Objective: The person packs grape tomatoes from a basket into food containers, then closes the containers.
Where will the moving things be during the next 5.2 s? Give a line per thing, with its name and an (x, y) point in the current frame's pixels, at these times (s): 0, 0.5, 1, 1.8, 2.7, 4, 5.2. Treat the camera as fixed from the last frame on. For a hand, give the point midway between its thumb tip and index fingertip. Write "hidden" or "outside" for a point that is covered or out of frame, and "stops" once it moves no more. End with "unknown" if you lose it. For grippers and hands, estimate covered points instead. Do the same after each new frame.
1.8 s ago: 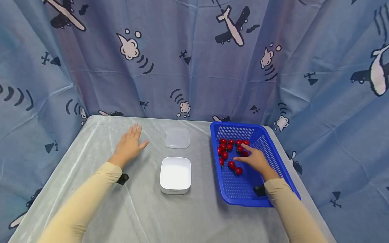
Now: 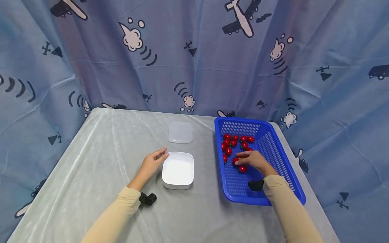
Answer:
red grape tomato: (236, 161) (235, 160) (234, 157) (238, 151) (228, 147) (201, 152) (175, 161)
right hand: (242, 158) (240, 159) (240, 157) (245, 149) (236, 145) (209, 150) (180, 160)

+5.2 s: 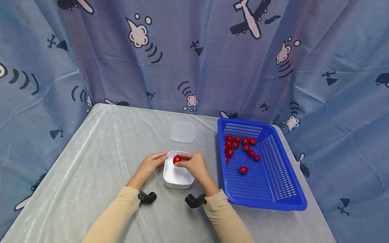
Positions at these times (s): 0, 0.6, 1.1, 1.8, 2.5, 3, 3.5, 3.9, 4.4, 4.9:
right hand: (183, 160) (179, 162) (179, 165) (177, 165) (212, 141) (244, 132) (245, 139) (243, 145) (239, 150) (238, 150)

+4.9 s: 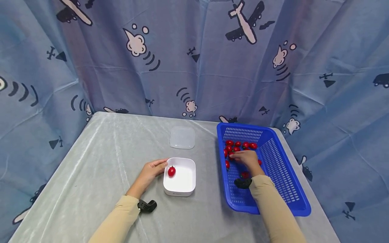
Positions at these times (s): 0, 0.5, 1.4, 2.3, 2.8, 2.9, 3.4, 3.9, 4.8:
red grape tomato: (232, 157) (233, 149) (223, 143) (206, 151) (194, 155) (192, 157) (182, 164) (175, 166) (170, 168)
right hand: (238, 154) (240, 147) (232, 141) (215, 148) (202, 152) (200, 155) (190, 162) (182, 165) (177, 166)

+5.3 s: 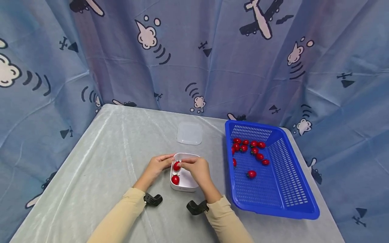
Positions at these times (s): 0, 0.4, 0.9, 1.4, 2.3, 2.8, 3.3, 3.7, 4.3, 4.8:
right hand: (186, 163) (199, 159) (230, 148) (247, 144) (247, 145) (244, 147) (241, 148) (239, 149) (241, 145) (243, 142)

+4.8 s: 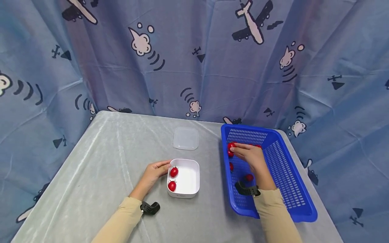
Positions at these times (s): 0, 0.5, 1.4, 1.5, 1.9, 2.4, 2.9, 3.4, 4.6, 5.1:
red grape tomato: (232, 146) (225, 148) (204, 160) (201, 162) (192, 165) (181, 168) (176, 171) (174, 173) (174, 178) (174, 178)
right hand: (239, 145) (234, 145) (213, 158) (210, 161) (200, 163) (188, 167) (183, 171) (180, 173) (193, 157) (220, 141)

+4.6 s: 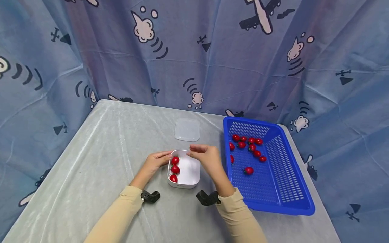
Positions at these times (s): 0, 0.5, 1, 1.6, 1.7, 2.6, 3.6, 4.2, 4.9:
red grape tomato: (232, 146) (232, 146) (232, 146) (232, 146) (232, 146) (232, 146) (235, 136) (231, 134) (208, 143)
right hand: (195, 150) (222, 134) (244, 130) (243, 135) (243, 136) (239, 142) (243, 135) (240, 132) (217, 141)

